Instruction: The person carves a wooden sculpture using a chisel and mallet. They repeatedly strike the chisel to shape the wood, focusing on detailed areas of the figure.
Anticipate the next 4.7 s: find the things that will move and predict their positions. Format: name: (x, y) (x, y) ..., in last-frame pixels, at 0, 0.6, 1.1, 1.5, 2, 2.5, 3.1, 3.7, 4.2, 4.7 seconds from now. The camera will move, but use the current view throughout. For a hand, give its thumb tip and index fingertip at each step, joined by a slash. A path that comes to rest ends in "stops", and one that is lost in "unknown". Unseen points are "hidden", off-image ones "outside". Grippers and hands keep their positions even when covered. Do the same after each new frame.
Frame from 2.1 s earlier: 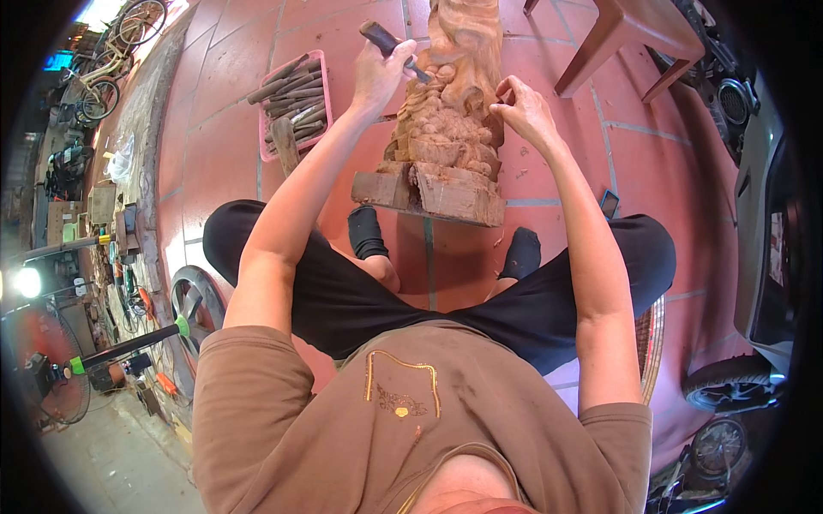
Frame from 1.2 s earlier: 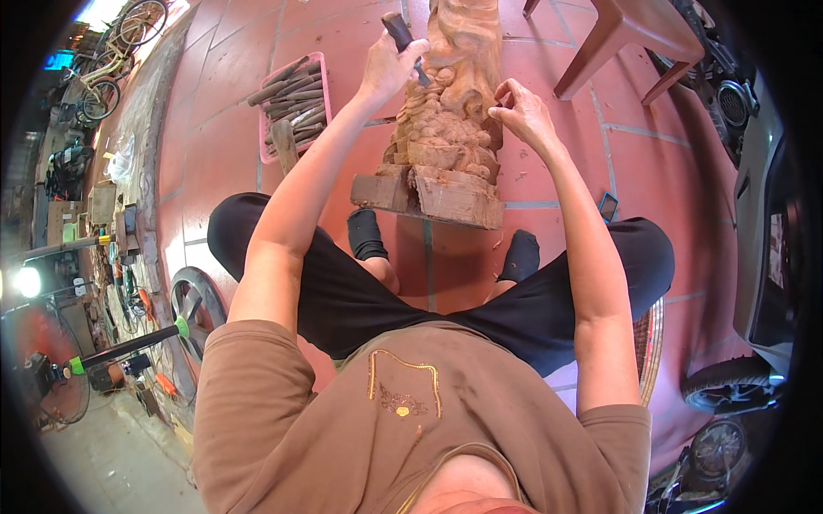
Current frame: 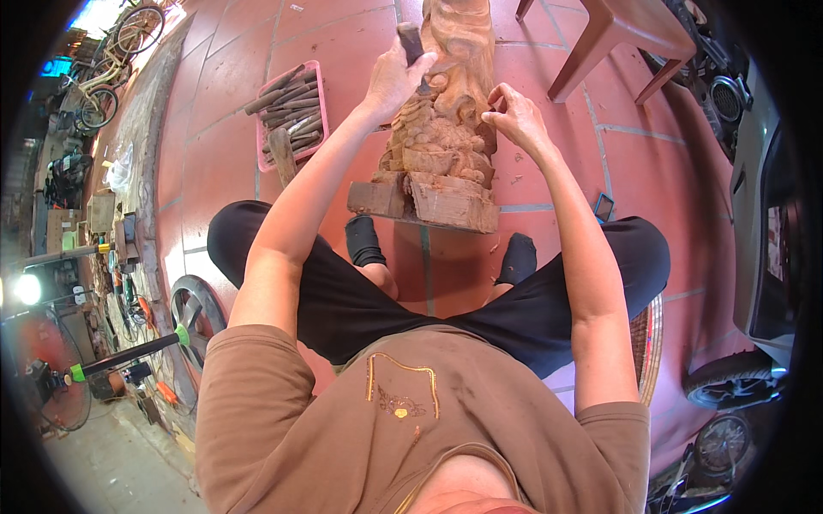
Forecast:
dark-handled carving chisel: (414, 54) (417, 48) (448, 57) (456, 52) (444, 53) (442, 51) (433, 49) (430, 50) (414, 33) (417, 45)
left hand: (432, 56)/(416, 56) (439, 53)/(414, 52) (465, 73)/(433, 54) (466, 68)/(440, 51) (456, 65)/(427, 46) (452, 65)/(424, 47) (450, 59)/(423, 44) (445, 59)/(421, 44) (432, 43)/(407, 39) (439, 51)/(414, 52)

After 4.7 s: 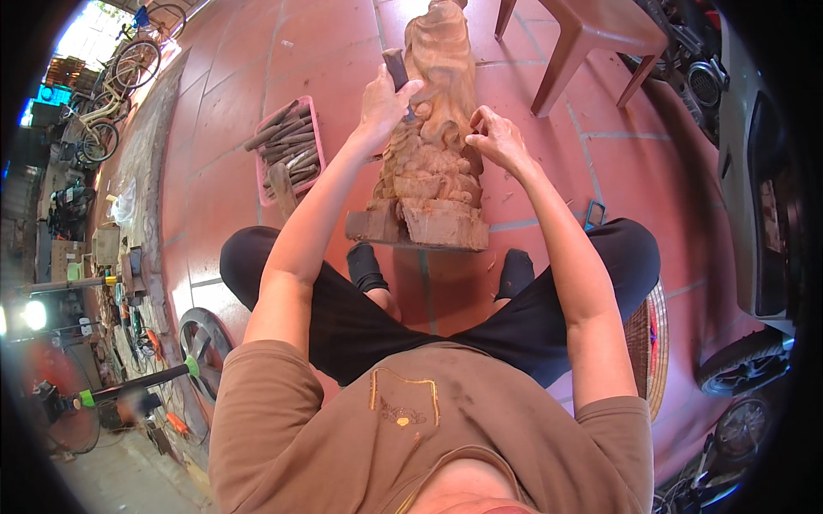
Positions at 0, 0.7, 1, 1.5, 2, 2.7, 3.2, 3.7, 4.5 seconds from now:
dark-handled carving chisel: (399, 77) (376, 93) (370, 94) (369, 100) (411, 81) (393, 85) (403, 107) (401, 116) (377, 111)
left hand: (419, 81)/(397, 83) (391, 87)/(385, 92) (379, 81)/(383, 90) (379, 87)/(379, 96) (432, 88)/(407, 82) (413, 84)/(397, 87) (414, 94)/(411, 108) (404, 97)/(404, 115) (377, 93)/(380, 108)
right hand: (469, 139)/(477, 125) (468, 140)/(476, 125) (466, 141)/(474, 126) (470, 139)/(477, 125) (468, 140)/(475, 126) (467, 140)/(474, 126) (468, 136)/(475, 124) (435, 139)/(434, 121) (471, 107)/(482, 104)

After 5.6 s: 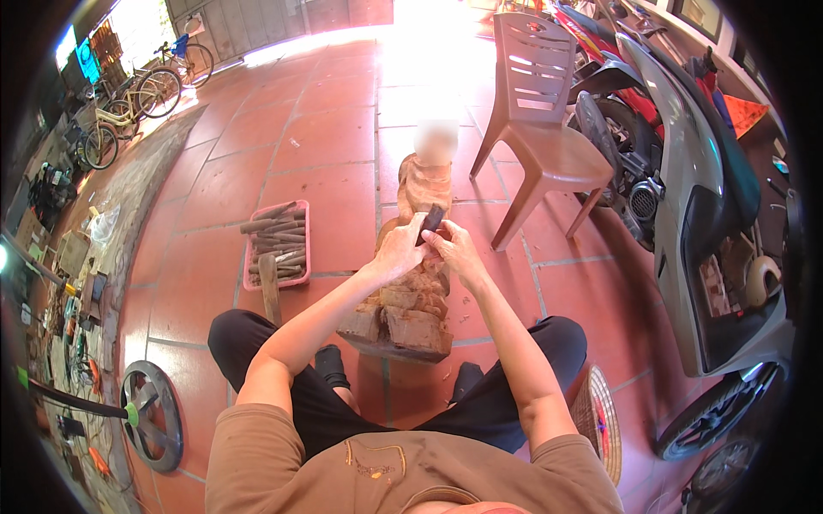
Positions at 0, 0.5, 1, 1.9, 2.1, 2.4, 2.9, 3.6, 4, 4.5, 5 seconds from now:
dark-handled carving chisel: (430, 225) (460, 211) (511, 190) (478, 196) (474, 199) (468, 193) (433, 200) (447, 203) (447, 212) stops
long wooden mallet stick: (270, 287) (270, 287) (270, 287) (270, 287) (270, 287) (270, 287) (267, 283) (282, 163) (364, 194) (377, 178) (391, 184)
left hand: (433, 243)/(427, 220) (435, 235)/(430, 241) (391, 201)/(390, 210) (237, 333)/(235, 334) (274, 347)/(265, 345) (273, 344)/(264, 343) (265, 345)/(259, 343) (299, 186)/(294, 177) (391, 208)/(383, 194) (413, 183)/(404, 166) (427, 205)/(415, 181)
right hand: (425, 229)/(423, 231) (465, 199)/(460, 205) (520, 181)/(516, 186) (480, 188)/(480, 185) (471, 189)/(472, 187) (463, 187)/(465, 180) (424, 205)/(425, 194) (433, 210)/(438, 203) (434, 218)/(439, 207) (432, 223)/(437, 215) (432, 222)/(436, 215)

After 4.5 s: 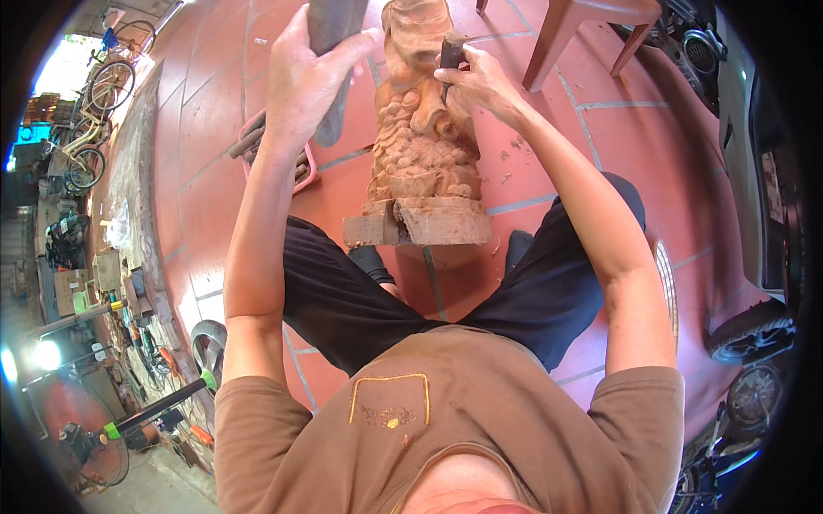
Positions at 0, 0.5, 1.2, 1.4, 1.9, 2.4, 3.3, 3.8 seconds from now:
dark-handled carving chisel: (450, 62) (451, 62) (465, 77) (457, 74) (455, 72) (460, 83) (457, 84) (477, 75)
long wooden mallet stick: (333, 45) (356, 45) (353, 63) (368, 55) (366, 48) (381, 64) (403, 75) (365, 68)
left hand: (375, 35)/(359, 17) (408, 58)/(384, 30) (394, 78)/(375, 58) (414, 72)/(394, 48) (410, 75)/(389, 45) (398, 96)/(384, 71) (409, 111)/(391, 77) (386, 102)/(370, 68)
right hand: (437, 74)/(441, 64) (436, 74)/(440, 63) (450, 84)/(454, 79) (442, 84)/(446, 74) (444, 85)/(450, 78) (447, 96)/(456, 96) (446, 97)/(453, 91) (462, 88)/(474, 82)

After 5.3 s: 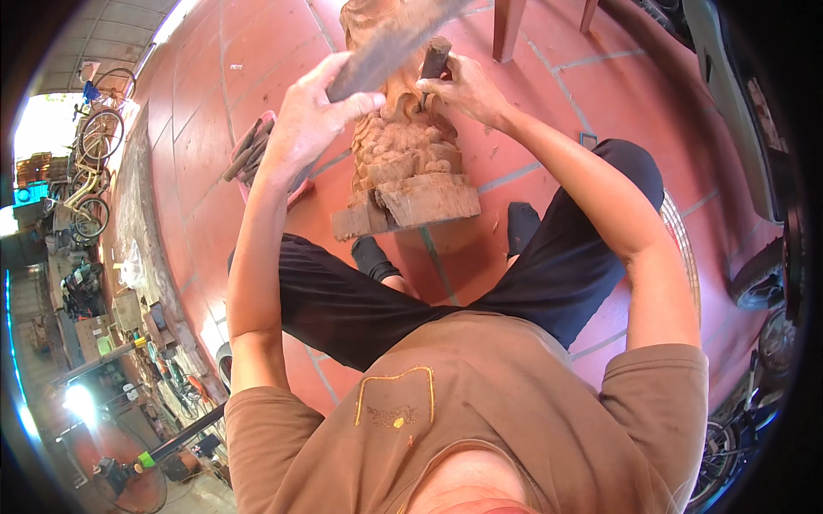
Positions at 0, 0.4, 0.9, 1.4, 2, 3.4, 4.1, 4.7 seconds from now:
dark-handled carving chisel: (433, 68) (432, 73) (430, 77) (435, 53) (422, 66) (447, 67) (442, 78) (455, 65)
long wooden mallet stick: (364, 71) (372, 77) (307, 91) (296, 83) (321, 71) (336, 75) (380, 82) (311, 84)
left hand: (384, 98)/(366, 60) (374, 110)/(354, 71) (316, 126)/(301, 94) (310, 111)/(293, 81) (349, 93)/(329, 56) (357, 97)/(338, 59) (386, 116)/(369, 67) (330, 98)/(317, 65)
right hand: (420, 83)/(430, 72) (420, 84)/(427, 75) (420, 93)/(426, 82) (423, 63)/(424, 49) (413, 79)/(420, 68) (424, 79)/(441, 76) (425, 84)/(434, 70) (438, 76)/(446, 69)

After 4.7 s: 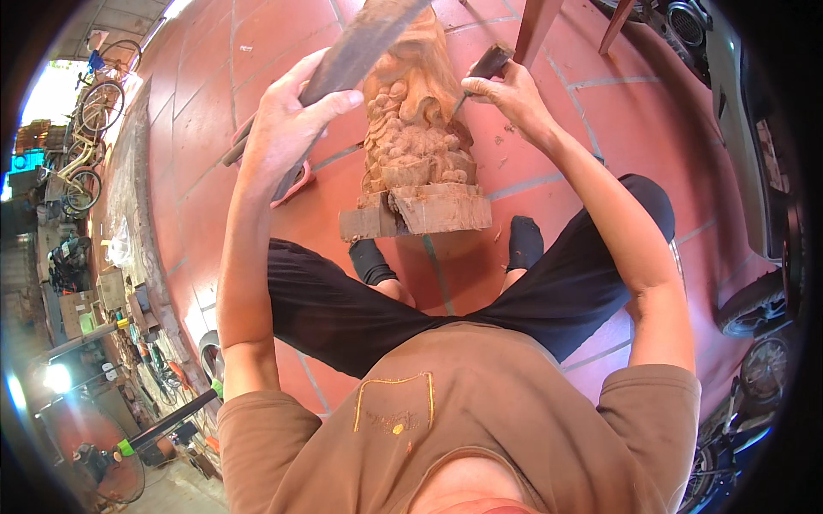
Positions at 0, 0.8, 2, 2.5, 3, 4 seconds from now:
dark-handled carving chisel: (481, 73) (439, 43) (434, 39) (433, 38) (433, 41) (421, 49)
long wooden mallet stick: (338, 75) (365, 53) (347, 42) (344, 39) (365, 44) (311, 69)
left hand: (358, 92)/(346, 55) (380, 81)/(363, 40) (378, 56)/(350, 15) (376, 52)/(347, 18) (391, 57)/(364, 17) (336, 75)/(320, 40)
right hand: (464, 83)/(471, 76) (425, 55)/(435, 40) (419, 50)/(428, 36) (417, 51)/(428, 36) (417, 51)/(428, 40) (405, 60)/(423, 52)

